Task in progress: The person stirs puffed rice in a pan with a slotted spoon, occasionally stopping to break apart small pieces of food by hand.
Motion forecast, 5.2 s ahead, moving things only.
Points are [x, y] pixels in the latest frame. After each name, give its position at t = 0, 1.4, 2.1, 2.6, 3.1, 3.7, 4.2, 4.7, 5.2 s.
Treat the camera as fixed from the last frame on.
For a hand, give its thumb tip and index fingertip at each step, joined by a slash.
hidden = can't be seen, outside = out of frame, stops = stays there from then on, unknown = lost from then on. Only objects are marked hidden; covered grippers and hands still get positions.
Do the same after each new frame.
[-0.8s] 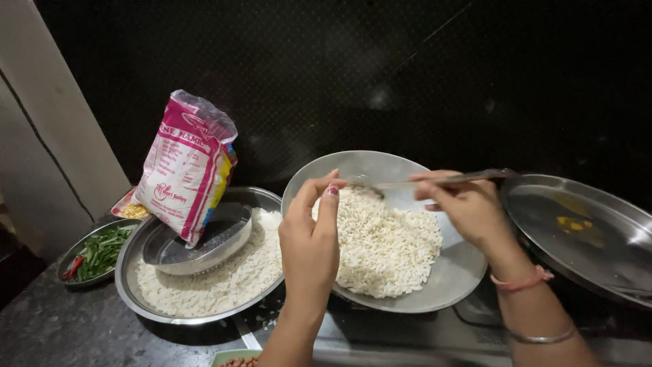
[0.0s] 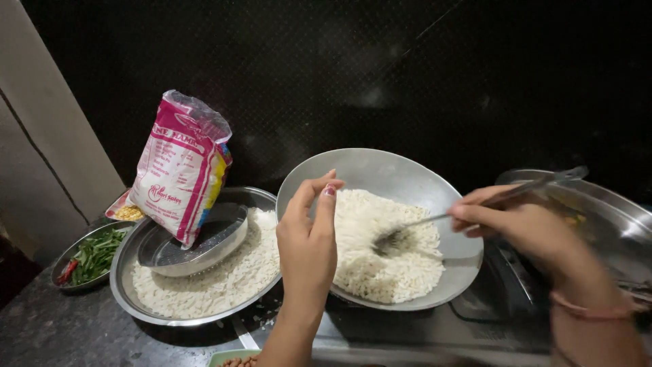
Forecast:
metal slotted spoon: [471, 206] [510, 177] [467, 203] [510, 203] [437, 185] [485, 189] [441, 205] [497, 200] [470, 209]
right hand: [461, 207]/[458, 213] [515, 170]/[504, 173] [462, 198]/[446, 199] [503, 191]/[491, 202] [446, 180]/[435, 179] [481, 185]/[470, 185] [436, 200]/[425, 200] [490, 194]/[481, 197] [464, 203]/[451, 208]

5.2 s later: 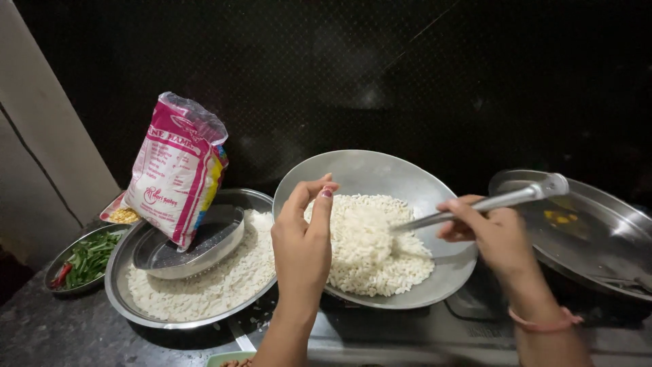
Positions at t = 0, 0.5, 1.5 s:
metal slotted spoon: [464, 210] [467, 211] [486, 191]
right hand: [458, 204]/[445, 209] [461, 208]/[450, 210] [482, 185]/[470, 186]

